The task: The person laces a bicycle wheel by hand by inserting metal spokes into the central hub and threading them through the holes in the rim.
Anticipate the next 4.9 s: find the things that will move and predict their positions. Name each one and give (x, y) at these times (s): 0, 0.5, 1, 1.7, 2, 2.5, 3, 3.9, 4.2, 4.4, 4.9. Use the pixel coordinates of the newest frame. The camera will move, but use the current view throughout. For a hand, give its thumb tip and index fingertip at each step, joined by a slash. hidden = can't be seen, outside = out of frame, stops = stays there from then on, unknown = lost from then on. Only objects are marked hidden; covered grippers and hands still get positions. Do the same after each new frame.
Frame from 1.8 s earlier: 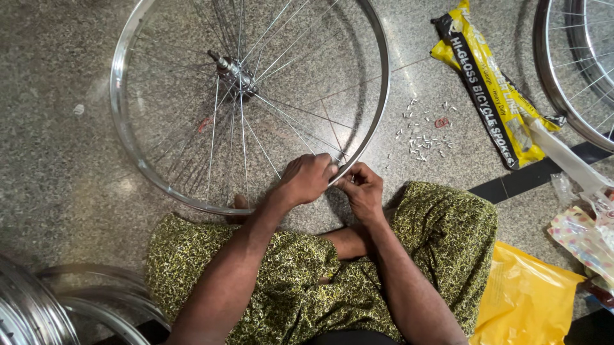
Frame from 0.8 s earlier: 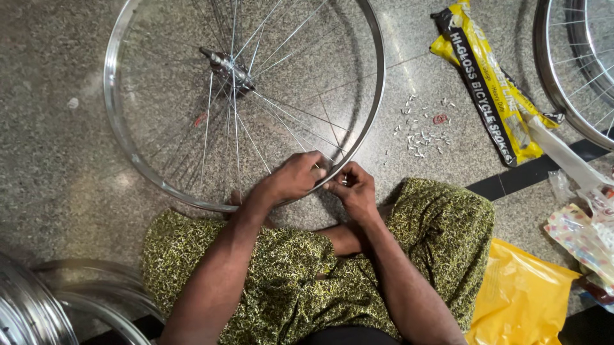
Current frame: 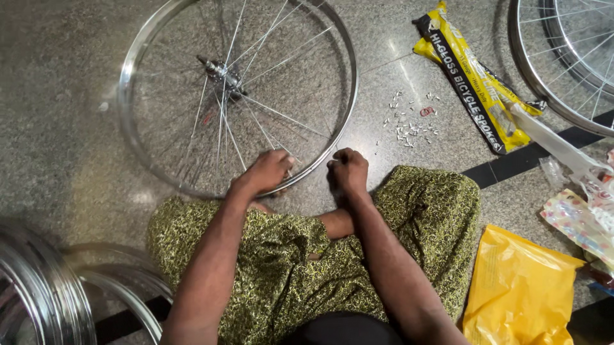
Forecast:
partly laced silver bicycle wheel: (236, 86) (232, 81) (240, 87) (251, 73) (250, 89) (269, 94) (292, 103) (298, 97) (298, 98) (296, 98) (295, 103)
left hand: (290, 160)/(293, 168) (294, 169)/(296, 168) (289, 143)/(293, 144) (302, 148)/(298, 148) (315, 169)/(312, 171) (329, 179)/(325, 179) (349, 192)/(349, 195) (205, 22)/(200, 19) (195, 14)/(190, 10) (197, 45)/(188, 56) (335, 180)/(345, 181)
right hand: (335, 159)/(335, 157) (334, 163)/(336, 161) (335, 157)/(331, 155) (358, 159)/(359, 152) (347, 179)/(343, 174) (352, 162)/(346, 162) (314, 148)/(318, 154) (307, 157)/(310, 167) (319, 158)/(322, 167) (322, 157)/(326, 161) (320, 156)/(320, 163)

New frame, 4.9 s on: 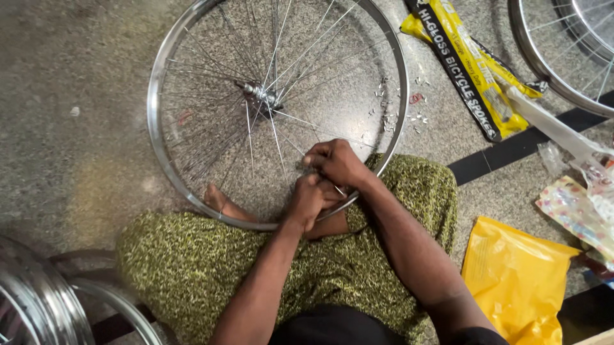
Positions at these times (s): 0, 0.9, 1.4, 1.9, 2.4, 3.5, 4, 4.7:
partly laced silver bicycle wheel: (276, 102) (221, 98) (222, 87) (215, 86) (217, 88) (214, 87) (217, 89) (221, 90)
left hand: (325, 182)/(336, 182) (293, 176)/(290, 170) (303, 169)/(298, 168) (302, 169)/(296, 168) (302, 170)/(297, 169) (298, 174)/(294, 171) (296, 175)/(291, 180) (308, 171)/(300, 186)
right hand: (307, 159)/(308, 165) (326, 193)/(322, 189) (316, 189)/(316, 190) (315, 191)/(316, 192) (317, 190)/(319, 193) (313, 188)/(321, 187) (310, 188)/(318, 186) (315, 186)/(320, 182)

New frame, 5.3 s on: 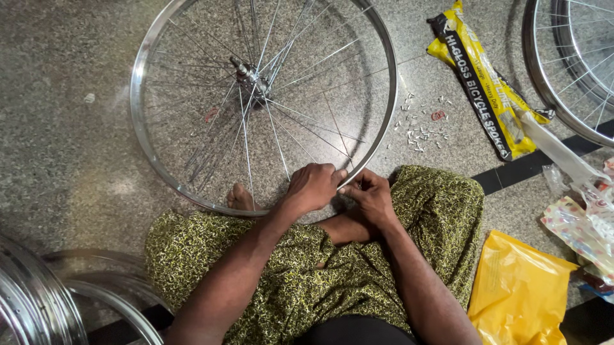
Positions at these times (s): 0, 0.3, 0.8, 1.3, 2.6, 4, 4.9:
partly laced silver bicycle wheel: (262, 90) (262, 88) (261, 89) (260, 88) (260, 96) (261, 83) (286, 93)
left hand: (340, 173)/(329, 188) (341, 174)/(330, 188) (336, 175)/(329, 184) (332, 178)/(328, 184) (322, 188)/(317, 192) (270, 117)/(274, 120) (293, 132)/(287, 132)
right hand: (343, 188)/(347, 184) (345, 188)/(347, 185) (344, 190)/(345, 188) (342, 189)/(344, 187) (336, 203)/(333, 202) (290, 89)/(297, 77) (305, 98)/(305, 98)

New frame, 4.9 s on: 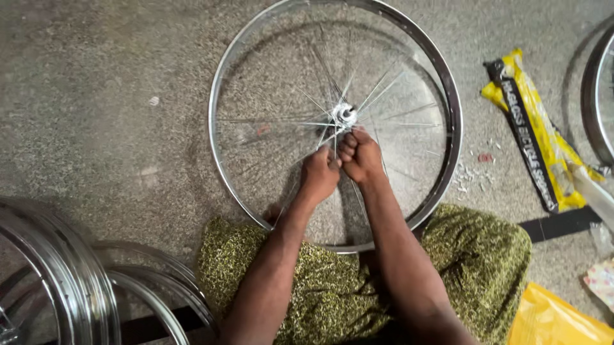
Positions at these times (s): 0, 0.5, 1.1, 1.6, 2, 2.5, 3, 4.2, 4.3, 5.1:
partly laced silver bicycle wheel: (336, 121) (338, 121) (339, 121) (332, 126) (326, 132) (342, 142) (353, 174) (367, 155) stops
left hand: (339, 160)/(332, 159) (340, 162)/(333, 161) (340, 163)/(335, 160) (347, 162)/(344, 165) (313, 232)/(308, 235) (372, 241)/(370, 235) (420, 242)/(422, 246) (418, 251)/(415, 246) stops
right hand: (354, 126)/(354, 127) (357, 115)/(359, 130) (367, 123)/(367, 135) (340, 235)/(345, 236) (369, 275)/(363, 268) (401, 260)/(396, 255) (458, 282)/(444, 269) (422, 274)/(426, 276) stops

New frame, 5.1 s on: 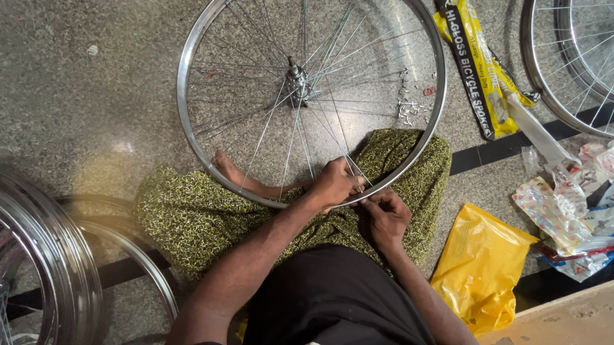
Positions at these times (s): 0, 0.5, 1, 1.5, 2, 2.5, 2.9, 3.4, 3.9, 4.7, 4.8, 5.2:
partly laced silver bicycle wheel: (309, 86) (312, 84) (311, 84) (314, 79) (316, 85) (314, 79) (313, 73) (304, 86) (309, 76) (316, 84) (316, 93) (313, 93)
left hand: (361, 178)/(358, 176) (346, 165)/(344, 160) (362, 186)/(359, 189) (368, 182)/(356, 189) (368, 185)/(355, 191) (366, 181)/(353, 191) (360, 176)/(353, 184) (330, 196)/(317, 198) (349, 168)/(346, 169) (361, 178)/(360, 175) (362, 182)/(361, 180) (358, 185)/(344, 180)
right hand: (366, 198)/(371, 201) (368, 195)/(392, 177) (368, 194)/(381, 176) (369, 195)/(381, 174) (368, 197)/(380, 176) (406, 185)/(401, 176) (436, 178)/(432, 171) (436, 168)/(432, 162) (413, 163)/(412, 162) (375, 158)/(365, 156) (352, 144)/(344, 145) (335, 158)/(334, 159)

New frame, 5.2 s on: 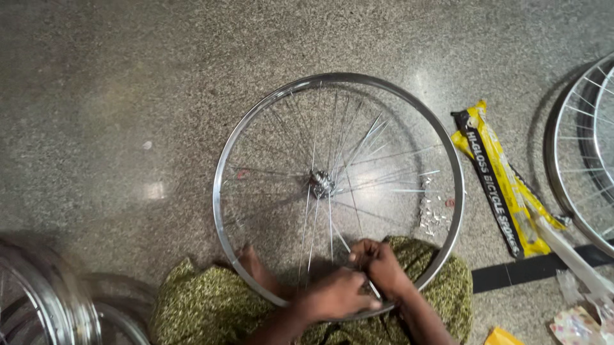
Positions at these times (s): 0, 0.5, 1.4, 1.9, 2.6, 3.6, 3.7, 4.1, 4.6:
partly laced silver bicycle wheel: (336, 194) (329, 187) (333, 185) (339, 186) (338, 188) (348, 173) (347, 177) (348, 180) (343, 180)
left hand: (373, 291)/(359, 282) (287, 68)/(283, 72) (270, 91)/(271, 86) (260, 102)/(264, 90) (256, 99)/(249, 85) (383, 269)/(381, 265) (387, 271)/(383, 268) (388, 275)/(383, 273) (387, 277)/(381, 275)
right hand: (352, 258)/(351, 258) (344, 260)/(346, 262) (355, 253)/(358, 260) (363, 251)/(365, 257) (366, 254)/(369, 259) (417, 306)/(408, 296) (409, 310)/(406, 304) (399, 302)/(400, 302) (392, 301)/(395, 308)

